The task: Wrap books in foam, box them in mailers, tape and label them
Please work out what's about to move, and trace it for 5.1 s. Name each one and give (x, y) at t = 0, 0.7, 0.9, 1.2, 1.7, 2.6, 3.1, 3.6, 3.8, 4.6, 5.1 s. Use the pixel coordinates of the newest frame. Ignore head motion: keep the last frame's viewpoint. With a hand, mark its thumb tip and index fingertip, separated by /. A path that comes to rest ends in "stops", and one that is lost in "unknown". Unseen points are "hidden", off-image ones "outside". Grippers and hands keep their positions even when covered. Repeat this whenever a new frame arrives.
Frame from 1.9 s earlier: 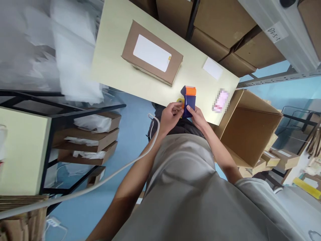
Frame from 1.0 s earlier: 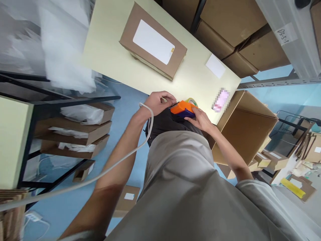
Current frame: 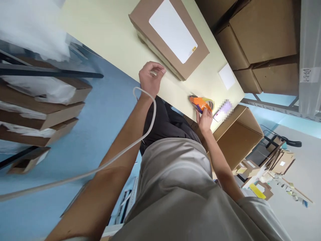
brown cardboard mailer box: (170, 35) (170, 35) (171, 33) (183, 44) (185, 63) (183, 62) (186, 63) (175, 64) (171, 64) (172, 68) (173, 63)
orange and blue tape dispenser: (201, 104) (198, 104) (196, 106) (188, 108) (186, 112) (201, 119) (213, 101) (191, 100) (187, 101) (209, 110) (195, 104)
left hand: (168, 66)/(163, 69) (176, 57)/(167, 49) (180, 60)/(174, 54) (187, 69)/(179, 54) (186, 81)/(178, 67) stops
right hand: (197, 110)/(200, 109) (192, 109)/(195, 109) (190, 111)/(194, 111) (183, 114)/(186, 113) (178, 117)/(181, 113) (196, 125)/(197, 120) (208, 106)/(209, 101) (191, 107)/(187, 98) (183, 107)/(180, 101) (206, 115)/(207, 107) (196, 110)/(191, 101)

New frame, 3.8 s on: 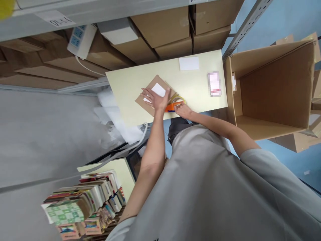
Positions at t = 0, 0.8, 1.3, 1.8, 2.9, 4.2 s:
orange and blue tape dispenser: (175, 105) (197, 93) (182, 101) (181, 103) hidden (191, 87)
left hand: (168, 90)/(151, 85) (174, 100)/(158, 87) (172, 110)/(161, 91) (175, 98)/(161, 87) (174, 107)/(164, 94) (166, 79)/(162, 73)
right hand: (179, 109)/(177, 108) (202, 98)/(198, 91) (189, 103)/(183, 100) (187, 106)/(183, 104) unknown

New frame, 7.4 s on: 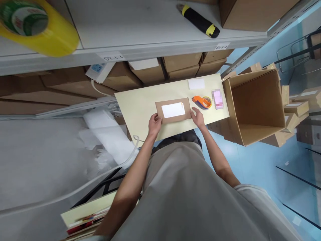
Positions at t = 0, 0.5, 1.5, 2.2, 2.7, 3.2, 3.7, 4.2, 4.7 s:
orange and blue tape dispenser: (202, 102) (201, 101) (135, 10) (140, 17) stops
white shipping label: (196, 84) (196, 84) (196, 84) (196, 84) (193, 86) (194, 85) (183, 84) (182, 86) (176, 92)
left hand: (160, 117)/(158, 113) (179, 109)/(179, 104) (167, 70)/(167, 62) (189, 88)/(188, 87) (188, 90)/(188, 88) (187, 86)/(187, 86) (179, 81)/(178, 86) (176, 85)/(176, 88) (167, 90)/(167, 98)

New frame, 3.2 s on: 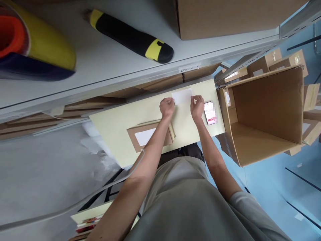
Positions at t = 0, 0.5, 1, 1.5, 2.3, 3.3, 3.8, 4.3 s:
white shipping label: (182, 98) (164, 101) (165, 103) (146, 123) (127, 179) (114, 207) (112, 228) (116, 198)
left hand: (173, 99)/(172, 99) (159, 98)/(158, 105) (156, 102)/(156, 106) (131, 125)/(136, 131) (123, 187)/(121, 174) (110, 224)/(114, 207) outside/(118, 212) (99, 198)/(106, 192)
right hand: (192, 95)/(190, 97) (177, 101)/(173, 95) (177, 100)/(174, 91) (171, 99)/(174, 95) (131, 188)/(146, 176) (116, 213)/(126, 198) (106, 229)/(124, 205) (126, 205)/(137, 196)

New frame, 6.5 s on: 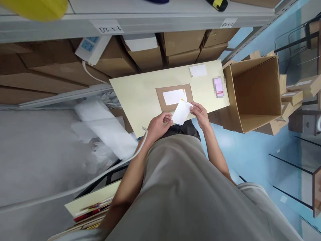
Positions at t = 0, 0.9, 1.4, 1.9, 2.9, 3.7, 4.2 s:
white shipping label: (182, 112) (177, 112) (172, 122) (174, 105) (174, 96) stops
left hand: (173, 121)/(172, 118) (172, 120)/(167, 114) (169, 114)/(167, 113) (163, 106)/(163, 106) (162, 96)/(163, 96) stops
right hand: (189, 107)/(191, 104) (185, 109)/(188, 111) (176, 128)/(175, 130) (187, 104)/(187, 107) (185, 97)/(186, 99) stops

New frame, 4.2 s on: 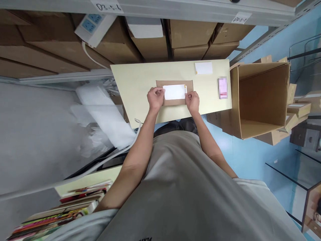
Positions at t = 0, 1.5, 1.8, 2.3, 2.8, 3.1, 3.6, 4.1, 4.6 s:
right hand: (186, 94)/(186, 97) (184, 90)/(187, 91) (176, 96)/(181, 94) (184, 83)/(185, 86) (171, 92)/(178, 93) (176, 85)/(177, 92) (167, 84)/(174, 92) (163, 88)/(173, 92) (163, 85)/(171, 94)

